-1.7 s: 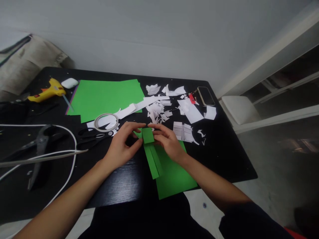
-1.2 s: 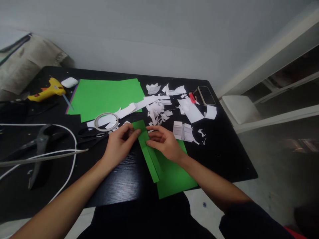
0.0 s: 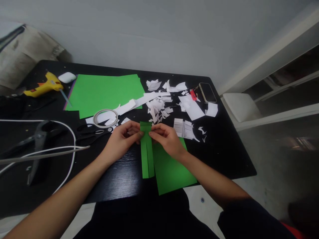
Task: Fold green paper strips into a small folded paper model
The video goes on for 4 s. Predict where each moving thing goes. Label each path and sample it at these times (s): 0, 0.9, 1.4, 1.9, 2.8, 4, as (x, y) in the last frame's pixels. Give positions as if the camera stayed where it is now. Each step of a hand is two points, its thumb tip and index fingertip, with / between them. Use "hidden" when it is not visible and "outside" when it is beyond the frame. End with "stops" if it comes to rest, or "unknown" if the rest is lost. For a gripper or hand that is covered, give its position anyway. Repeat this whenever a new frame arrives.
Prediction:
folded green paper strip: (147, 149) (146, 149) (147, 142) (147, 134) (137, 129) (150, 137)
left hand: (146, 133)/(143, 132) (143, 132)/(143, 129) (144, 133)/(143, 129) (146, 135)/(146, 125) (140, 130)/(132, 120) (143, 143)/(150, 137)
right hand: (147, 134)/(150, 131) (150, 132)/(150, 129) (148, 134)/(151, 129) (147, 138)/(149, 126) (149, 134)/(151, 128) (154, 125)/(155, 130)

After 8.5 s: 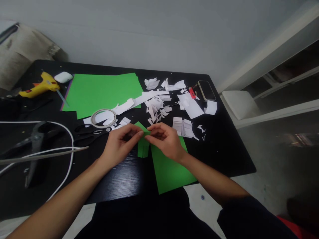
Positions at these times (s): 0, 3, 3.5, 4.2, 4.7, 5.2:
right hand: (145, 138)/(147, 130) (143, 138)/(147, 129) (143, 138)/(147, 129) (145, 137)/(148, 128) (145, 136)/(149, 128) (150, 126)/(147, 126)

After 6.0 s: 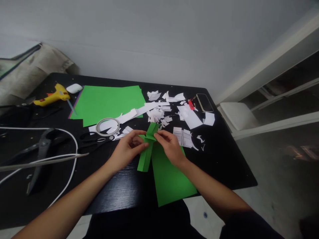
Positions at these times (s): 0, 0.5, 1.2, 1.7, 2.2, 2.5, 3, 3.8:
folded green paper strip: (148, 146) (148, 150) (147, 150) (145, 148) (147, 148) (150, 147) (150, 146) (148, 137)
left hand: (149, 144)/(147, 135) (148, 141)/(145, 148) (147, 138)/(146, 141) (148, 143)/(145, 141) (146, 141)/(144, 136) (148, 146)/(151, 143) (147, 145)/(148, 141) (145, 140)/(145, 132)
right hand: (153, 134)/(152, 137) (155, 133)/(155, 132) (151, 139)/(154, 129) (151, 138)/(154, 130) (152, 135)/(153, 136) (153, 134)/(155, 133) (151, 138)/(153, 133) (147, 145)/(148, 136)

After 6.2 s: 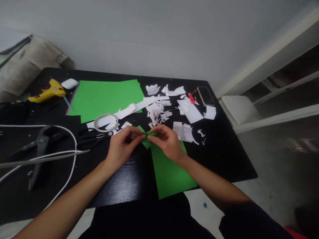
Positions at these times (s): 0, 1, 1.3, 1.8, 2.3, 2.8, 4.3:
folded green paper strip: (149, 135) (146, 135) (146, 134) (150, 137) (149, 134) (142, 139) (147, 130)
left hand: (144, 136)/(141, 135) (146, 138)/(142, 134) (144, 137)/(143, 136) (148, 146)/(150, 145) (147, 141)/(148, 142) (136, 131)/(142, 136) (144, 134)/(142, 132)
right hand: (147, 138)/(151, 132) (148, 138)/(152, 132) (151, 135)/(151, 131) (150, 134)/(151, 128) (152, 132)/(155, 128) (152, 133)/(151, 126) (145, 145)/(150, 126)

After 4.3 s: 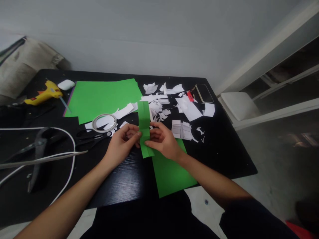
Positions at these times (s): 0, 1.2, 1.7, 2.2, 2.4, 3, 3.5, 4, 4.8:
folded green paper strip: (145, 129) (144, 131) (148, 144) (149, 139) (150, 136) (149, 138) (146, 139) (147, 135) (141, 140)
left hand: (143, 134)/(141, 132) (142, 133)/(141, 131) (141, 134)/(143, 134) (144, 147)/(149, 141) (147, 144)/(148, 141) (144, 143)/(146, 142) (137, 151)/(149, 143) (146, 143)/(148, 142) (145, 139)/(141, 135)
right hand: (144, 145)/(148, 126) (148, 135)/(148, 129) (152, 133)/(146, 132) (151, 132)/(151, 125) (150, 133)/(150, 125) (150, 133)/(151, 126) (151, 132)/(152, 125) (150, 133)/(152, 127) (146, 137)/(144, 134)

